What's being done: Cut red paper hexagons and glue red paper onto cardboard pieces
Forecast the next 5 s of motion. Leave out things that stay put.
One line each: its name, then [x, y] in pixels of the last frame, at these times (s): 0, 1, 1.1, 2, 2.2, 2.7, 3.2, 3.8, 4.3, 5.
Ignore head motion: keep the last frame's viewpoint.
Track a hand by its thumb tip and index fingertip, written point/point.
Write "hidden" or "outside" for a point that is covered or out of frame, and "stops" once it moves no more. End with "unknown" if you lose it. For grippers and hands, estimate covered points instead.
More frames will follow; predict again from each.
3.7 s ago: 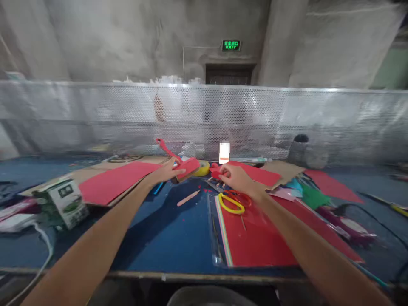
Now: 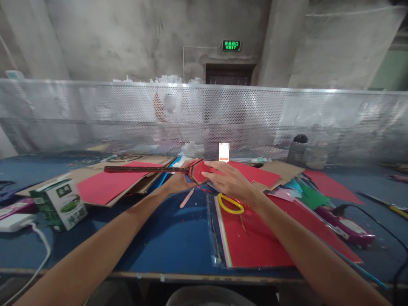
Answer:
red cardboard hammer: hidden [190, 175] [190, 175] [189, 171] [188, 170] [177, 156] [173, 164] [178, 154] [186, 165] [193, 171]
small red paper hexagon: [201, 173] [212, 178] [214, 178] [220, 173] [220, 173] [220, 171] [224, 178] [223, 180] [219, 175] [203, 184]
right hand: [213, 179]/[202, 176] [207, 183]/[207, 176] [208, 181]/[208, 178] [215, 169]/[216, 163] [217, 168]/[218, 163] [224, 169]/[225, 167] [222, 177]/[217, 175] [221, 177]/[220, 172] [217, 171]/[220, 169] [200, 179]/[206, 177]

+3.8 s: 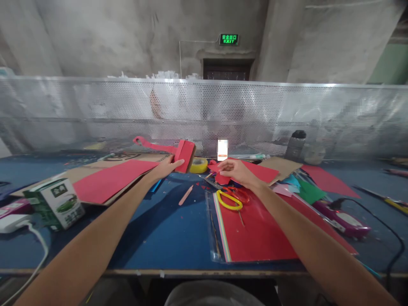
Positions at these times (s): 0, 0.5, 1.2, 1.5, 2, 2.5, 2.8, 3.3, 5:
red cardboard hammer: [176, 151] [184, 162] [191, 168] [190, 166] [184, 163] [183, 163] [183, 163] [183, 163] hidden
small red paper hexagon: [221, 177] [217, 171] [202, 181] [199, 178] [194, 173] [194, 171] [194, 171] [194, 172] [217, 167]
left hand: [184, 161]/[185, 159] [188, 182]/[194, 161] [190, 189]/[202, 170] [189, 189]/[201, 168] [187, 185]/[195, 165] stops
right hand: [219, 174]/[219, 168] [215, 168]/[218, 165] [198, 176]/[204, 174] [201, 176]/[199, 180] [206, 184]/[196, 179] [206, 183]/[195, 177] [206, 186]/[194, 177] [207, 186]/[194, 178] [224, 165]/[220, 166]

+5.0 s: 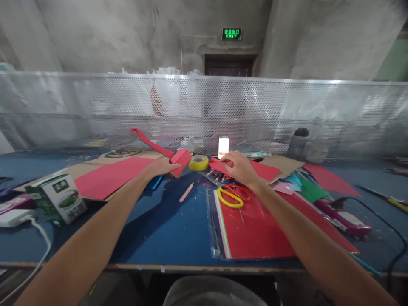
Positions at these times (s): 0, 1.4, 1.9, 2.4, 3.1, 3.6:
red paper sheet with notched edge: [258, 170] [240, 167] hidden hidden [224, 158] [201, 177]
right hand: [224, 163]/[221, 163] [241, 182]/[238, 178] unknown

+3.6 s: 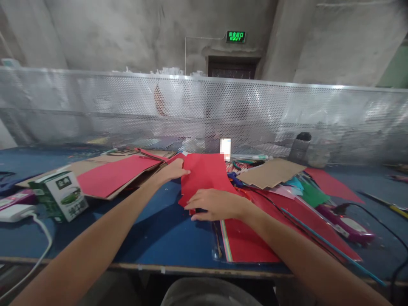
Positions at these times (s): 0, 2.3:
red paper sheet with notched edge: [205, 178] [179, 171]
left hand: [192, 173]/[190, 170] [165, 154]/[170, 151]
right hand: [192, 218]/[185, 211] [214, 170]/[210, 171]

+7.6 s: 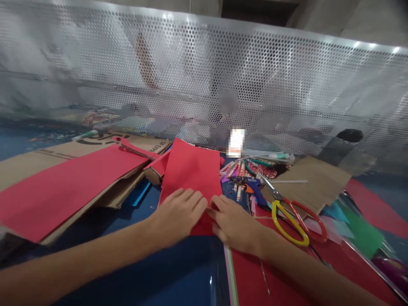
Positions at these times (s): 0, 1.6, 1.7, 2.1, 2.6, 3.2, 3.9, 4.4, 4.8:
pink pen: hidden [185, 198] [185, 198] [185, 198] [185, 198] [185, 198] [185, 198] [182, 194] [213, 194]
right hand: [213, 222]/[205, 214] [211, 221]/[198, 216] [211, 221]/[197, 216] [211, 219]/[198, 214] [212, 217]/[198, 215] [213, 216]/[199, 215] [201, 195]/[194, 190] [194, 193]/[183, 194] [204, 192]/[213, 196]

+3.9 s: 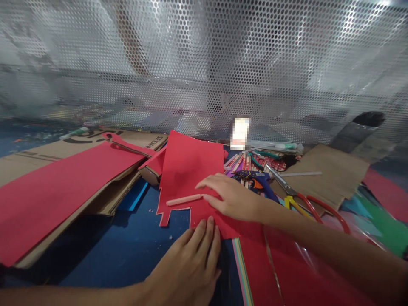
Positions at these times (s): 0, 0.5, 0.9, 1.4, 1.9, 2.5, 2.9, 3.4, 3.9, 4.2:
pink pen: [186, 200] [183, 195] [219, 194] [221, 195] [219, 196] [219, 196] [220, 196] [222, 194] [225, 191] [227, 188]
right hand: [205, 196]/[196, 190] [197, 193]/[184, 195] [209, 193]/[218, 197] [208, 202]/[210, 207] [209, 204]/[210, 207] [210, 204]/[210, 208] [212, 204]/[211, 207] [214, 202]/[216, 207] [218, 200]/[220, 205] [216, 194]/[214, 199]

